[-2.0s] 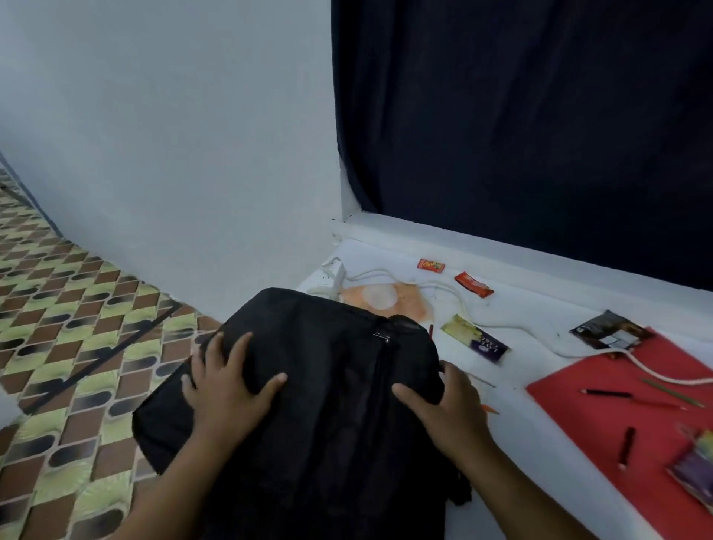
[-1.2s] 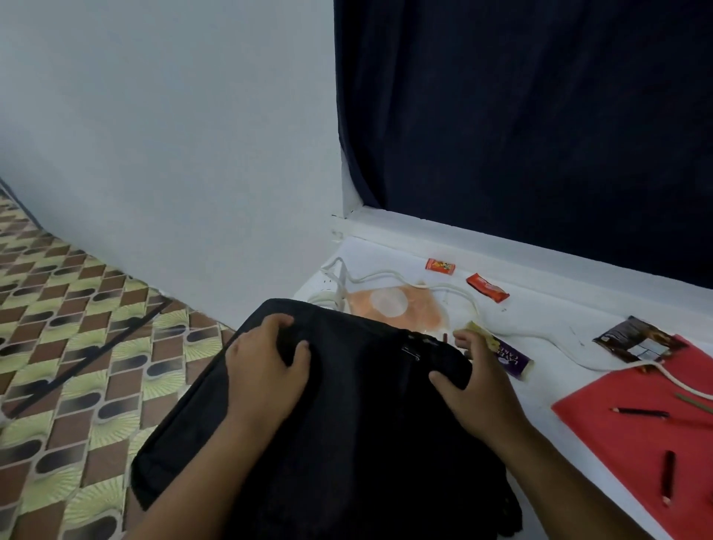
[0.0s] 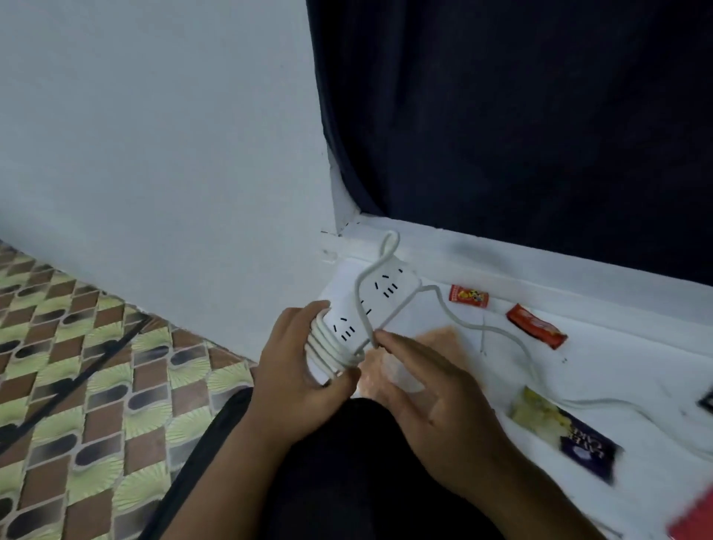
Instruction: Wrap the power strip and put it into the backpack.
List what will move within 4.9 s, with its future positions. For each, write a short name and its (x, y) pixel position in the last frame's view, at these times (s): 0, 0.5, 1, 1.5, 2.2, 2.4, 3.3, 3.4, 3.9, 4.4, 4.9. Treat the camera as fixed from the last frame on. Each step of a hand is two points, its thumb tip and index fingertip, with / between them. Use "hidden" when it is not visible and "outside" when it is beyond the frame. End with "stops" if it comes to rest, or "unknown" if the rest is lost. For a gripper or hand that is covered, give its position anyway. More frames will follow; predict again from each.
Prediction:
white power strip with cord: (362, 312) (532, 484) outside hidden outside outside outside outside outside outside outside
left hand: (356, 370)/(342, 311) outside/(496, 466) unknown
right hand: (382, 379)/(371, 329) outside outside (598, 528)/outside outside outside outside outside outside outside outside

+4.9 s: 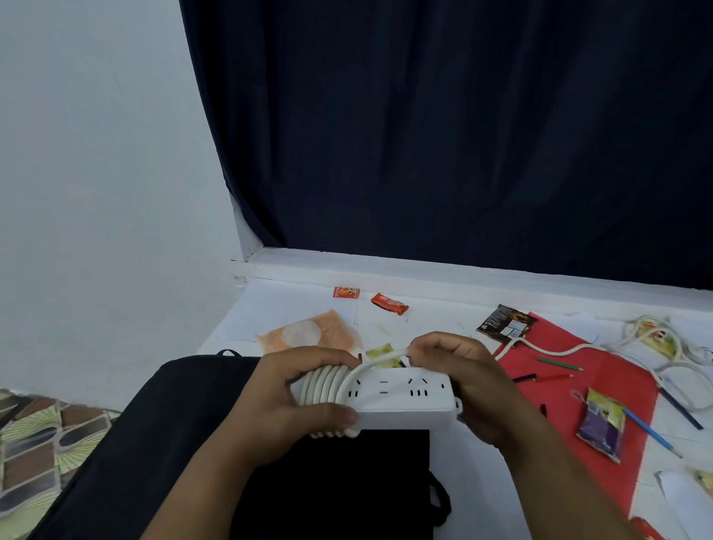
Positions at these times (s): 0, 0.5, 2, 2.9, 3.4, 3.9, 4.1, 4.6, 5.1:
white power strip with cord: (377, 397) (364, 343) (320, 324) (352, 348) (348, 351) (373, 380) (382, 376) (352, 339) (330, 325)
left hand: (355, 414)/(357, 368) (347, 363)/(346, 311) (312, 320)/(311, 325) (369, 386)/(345, 338) (348, 388)/(341, 348) (365, 414)/(366, 363) (374, 412)/(375, 353) (352, 368)/(342, 329) (343, 346)/(318, 316)
right hand: (405, 356)/(410, 364) (373, 369)/(364, 367) (401, 374)/(391, 370) (378, 357)/(365, 351) (416, 352)/(414, 344) (447, 331)/(425, 325) (425, 361)/(403, 354) (397, 368)/(385, 374) (417, 357)/(398, 355)

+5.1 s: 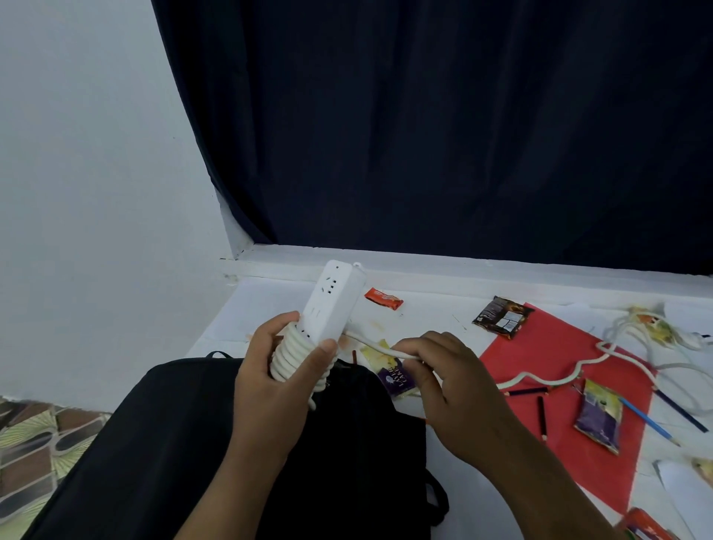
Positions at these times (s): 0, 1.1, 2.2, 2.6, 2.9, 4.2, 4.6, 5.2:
white power strip with cord: (317, 326) (352, 361) (351, 359) (331, 345) (332, 345) (345, 359) (459, 329) (555, 301)
left hand: (331, 348)/(305, 317) (371, 397)/(348, 349) (351, 391)/(341, 323) (330, 370)/(326, 330) (349, 362)/(324, 324) (375, 362)/(352, 343) (471, 345)/(456, 321) (605, 309)/(566, 292)
right hand: (409, 356)/(391, 354) (381, 361)/(368, 351) (392, 365)/(389, 372) (399, 373)/(394, 375) (425, 346)/(413, 343) (441, 327)/(435, 324) (507, 292)/(508, 293) (628, 330)/(616, 314)

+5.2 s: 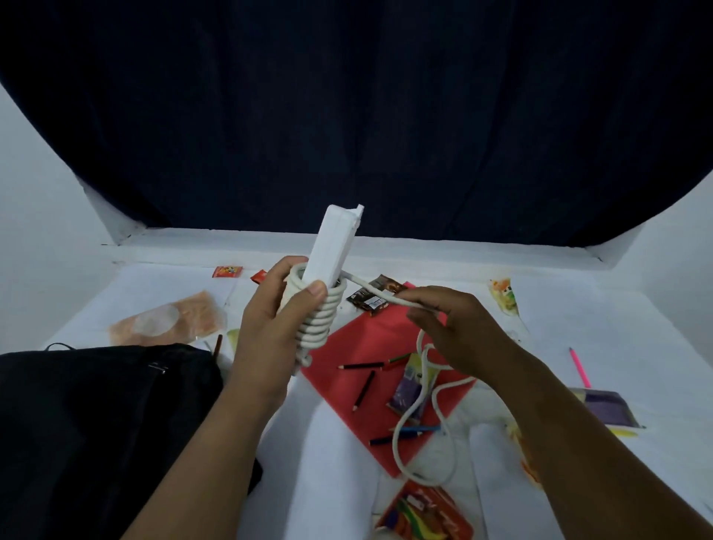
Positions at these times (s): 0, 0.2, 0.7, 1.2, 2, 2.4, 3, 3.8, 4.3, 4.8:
white power strip with cord: (320, 282) (336, 280) (354, 291) (344, 304) (354, 310) (353, 310) (330, 290) (310, 280) (335, 306) (346, 314)
left hand: (330, 290)/(324, 273) (358, 286)/(329, 267) (380, 307)/(340, 276) (372, 315)/(343, 286) (368, 328)/(346, 302) (353, 323)/(350, 291) (329, 297)/(339, 273) (330, 285)/(301, 267) (358, 319)/(326, 282) (365, 335)/(340, 300)
right hand: (408, 306)/(392, 292) (426, 292)/(402, 287) (406, 288)/(387, 296) (379, 286)/(373, 277) (406, 267)/(408, 267) (399, 289)/(394, 292) (401, 345)/(390, 331) (407, 280)/(381, 281) (392, 267)/(364, 274) (383, 264)/(380, 249)

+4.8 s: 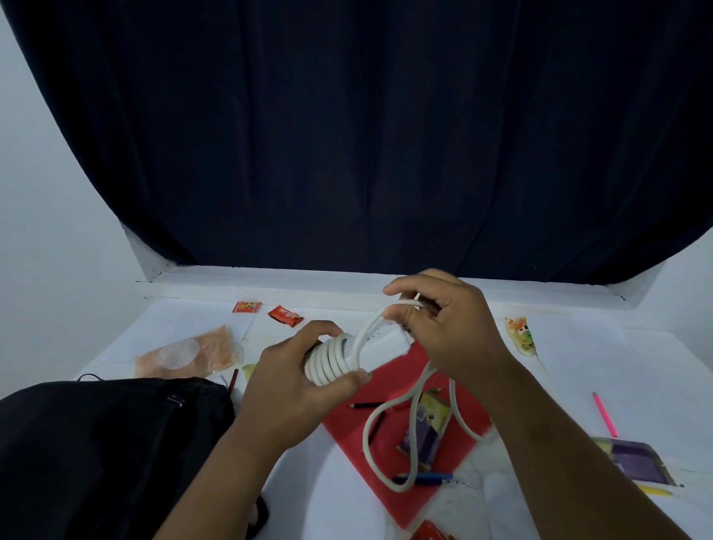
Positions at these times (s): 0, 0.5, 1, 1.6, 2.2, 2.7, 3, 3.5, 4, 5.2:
white power strip with cord: (351, 355) (343, 345) (346, 346) (171, 307) (264, 337) (307, 354) (285, 350) (272, 362) (318, 422) (308, 406)
left hand: (369, 376)/(346, 341) (348, 353)/(340, 303) (353, 348)/(359, 318) (149, 285)/(170, 300) (271, 326)/(272, 314) (308, 342)/(318, 325) (306, 355)/(279, 326) (302, 377)/(264, 335) (350, 447)/(323, 379) (315, 420)/(321, 383)
right hand: (387, 307)/(384, 293) (386, 341)/(370, 319) (389, 362)/(379, 362) (481, 340)/(469, 344) (419, 358)/(419, 328) (356, 404)/(354, 391) (364, 407)/(345, 383) (360, 386)/(342, 387) (359, 394)/(336, 400) (345, 406)/(337, 393)

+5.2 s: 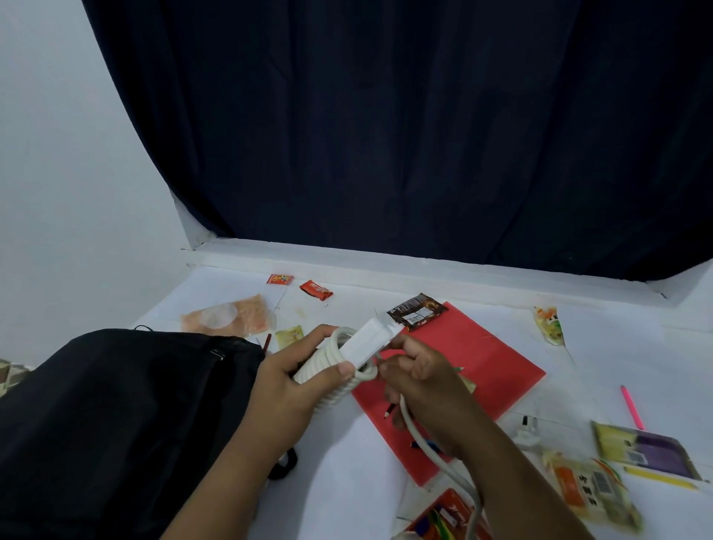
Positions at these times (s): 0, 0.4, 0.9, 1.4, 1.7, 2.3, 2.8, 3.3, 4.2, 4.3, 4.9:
white power strip with cord: (343, 359) (350, 355) (313, 354) (255, 347) (243, 344) (233, 341) (237, 337) (242, 336) (233, 337) (232, 335) (235, 322)
left hand: (351, 367)/(356, 339) (370, 366)/(366, 326) (326, 356)/(331, 326) (260, 349)/(269, 323) (243, 347)/(256, 321) (237, 354)/(254, 310) (242, 340)/(260, 325) (252, 343)/(261, 330) (228, 325)/(249, 309) (230, 321)/(242, 306) (244, 327)/(245, 304)
right hand: (376, 364)/(369, 351) (394, 378)/(378, 350) (341, 369)/(343, 338) (290, 354)/(295, 319) (272, 362)/(277, 325) (274, 356)/(256, 353) (274, 330)/(253, 326) (275, 319)/(278, 302) (282, 344)/(269, 328) (287, 353)/(276, 338) (267, 331)/(264, 342)

